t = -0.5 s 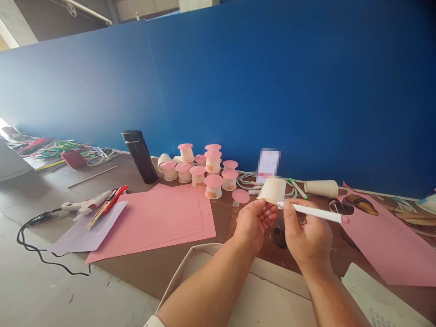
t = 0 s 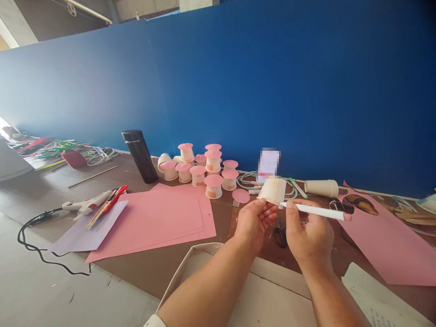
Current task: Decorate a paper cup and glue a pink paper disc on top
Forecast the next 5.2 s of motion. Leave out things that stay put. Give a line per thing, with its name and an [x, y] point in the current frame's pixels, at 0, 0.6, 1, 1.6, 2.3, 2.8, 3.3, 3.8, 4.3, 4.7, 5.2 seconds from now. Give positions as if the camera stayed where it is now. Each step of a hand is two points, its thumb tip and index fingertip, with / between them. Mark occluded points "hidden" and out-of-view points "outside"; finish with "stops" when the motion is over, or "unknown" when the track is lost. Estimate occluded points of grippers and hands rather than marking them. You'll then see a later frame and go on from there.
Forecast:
white paper cup: [273, 191] [273, 191] [274, 191] [273, 189] [291, 195] [276, 192] stops
white marker with pink end: [316, 211] [321, 213] [312, 211] [335, 219] [313, 213] [325, 217] [313, 216] [310, 215] [309, 215] [308, 214] [313, 214]
left hand: [263, 199]/[270, 200] [265, 200]/[270, 200] [268, 199]/[271, 202] [262, 198]/[267, 199] [288, 207]/[288, 212] [278, 200]/[278, 205] [278, 199]/[279, 204] [279, 199]/[280, 204] [281, 200]/[281, 205] [283, 200]/[282, 206] [273, 198]/[273, 203]
right hand: [290, 203]/[288, 203] [291, 202]/[290, 202] [286, 203]/[286, 202] [310, 196]/[309, 193] [293, 195]/[295, 193] [306, 199]/[298, 193] [288, 203]/[288, 205] stops

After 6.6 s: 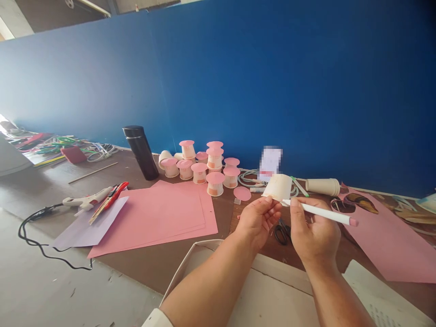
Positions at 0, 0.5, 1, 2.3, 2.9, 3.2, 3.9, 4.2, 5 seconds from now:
white marker with pink end: [320, 212] [318, 211] [318, 211] [317, 209] [328, 214] [318, 221] [315, 217] stops
left hand: [271, 197]/[273, 199] [275, 197]/[276, 200] [277, 195]/[276, 201] [295, 202]/[293, 208] [277, 193]/[278, 198] stops
right hand: [293, 199]/[293, 201] [292, 200]/[292, 201] [293, 200]/[292, 202] [293, 195]/[293, 187] [316, 195]/[312, 187] [296, 201]/[296, 200] [292, 200]/[294, 203] stops

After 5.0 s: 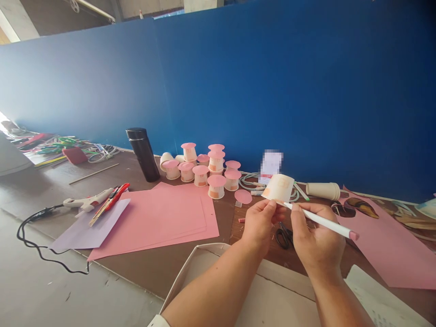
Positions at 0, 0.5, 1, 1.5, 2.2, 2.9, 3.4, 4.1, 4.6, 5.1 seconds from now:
left hand: [280, 197]/[283, 203] [281, 198]/[283, 203] [280, 197]/[281, 203] [280, 197]/[282, 203] [283, 198]/[285, 204] [287, 198]/[288, 207] [291, 199]/[292, 213] [286, 203]/[292, 210] stops

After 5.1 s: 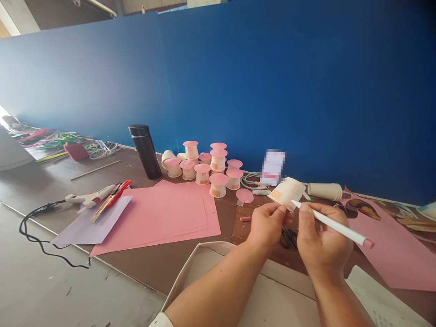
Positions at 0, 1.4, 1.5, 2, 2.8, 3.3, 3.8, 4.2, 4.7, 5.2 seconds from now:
white paper cup: [287, 193] [286, 190] [286, 190] [270, 182] [266, 184] [281, 194] [288, 216] [301, 229] stops
white marker with pink end: [332, 223] [328, 221] [326, 220] [336, 221] [294, 213] [312, 211] [328, 210] [321, 209] [324, 207] [311, 206]
pink marker cap: [245, 219] [245, 219] [245, 219] [245, 219] [245, 219] [245, 219] [245, 219] [245, 219] [256, 212] [269, 204]
left hand: [291, 204]/[295, 211] [289, 199]/[292, 206] [289, 199]/[292, 206] [269, 190]/[272, 194] [254, 191]/[259, 192] [263, 200]/[268, 201] [263, 215]/[265, 215] [241, 214]/[242, 210] [249, 213]/[249, 213] [270, 208]/[276, 204]
right hand: [302, 205]/[305, 207] [301, 205]/[303, 209] [300, 205]/[302, 209] [307, 202]/[309, 204] [286, 216]/[296, 199] [302, 206]/[303, 200] [313, 201]/[309, 199] [307, 200]/[302, 198] [308, 197]/[299, 196] [293, 199]/[287, 210]

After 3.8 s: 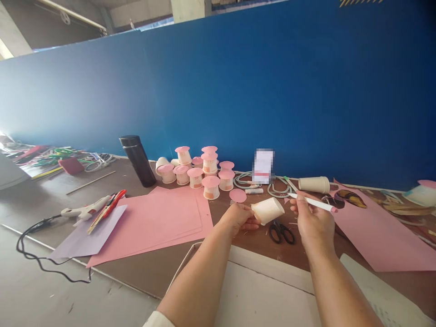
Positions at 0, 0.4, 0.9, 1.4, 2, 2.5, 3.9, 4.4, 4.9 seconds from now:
white paper cup: [268, 211] [279, 222] [279, 222] [279, 222] [279, 222] [279, 222] [258, 209] [257, 211] [253, 215]
white marker with pink end: [313, 203] [306, 202] [307, 200] [294, 200] [285, 198] [281, 199] hidden hidden hidden
pink marker cap: [239, 218] [239, 218] [247, 211] [257, 202] [262, 208] [258, 208] hidden hidden hidden
left hand: [254, 212]/[256, 212] [234, 213]/[235, 210] [241, 212]/[241, 212] [258, 205]/[263, 201] [262, 210]/[266, 207] [256, 210]/[260, 208] [238, 200]/[240, 193] [233, 201]/[235, 200] [231, 206]/[235, 201]
right hand: [298, 195]/[295, 193] [292, 194]/[289, 193] [290, 192]/[285, 191] [276, 195]/[273, 205] [268, 199]/[266, 206] [264, 200]/[264, 206] [255, 214]/[260, 198] [259, 209]/[263, 194] [269, 183]/[270, 182]

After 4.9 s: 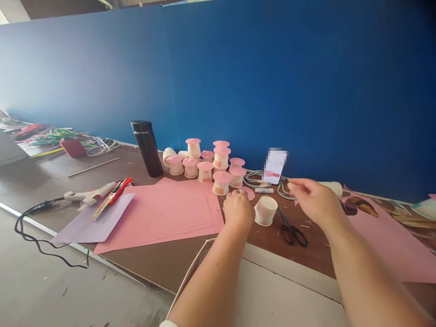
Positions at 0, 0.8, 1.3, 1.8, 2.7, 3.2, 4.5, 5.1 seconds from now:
white glue stick: [264, 190] [281, 178] [286, 198] [290, 203] [285, 201] [284, 202] [326, 206] [331, 196]
left hand: [244, 204]/[247, 199] [246, 201]/[249, 200] [284, 197]/[281, 191] [293, 200]/[284, 195] [289, 199]/[283, 196] [290, 201]/[284, 198] [269, 189]/[259, 188] [273, 215]/[263, 199]
right hand: [287, 183]/[286, 182] [281, 183]/[280, 181] [291, 202]/[280, 192] unknown

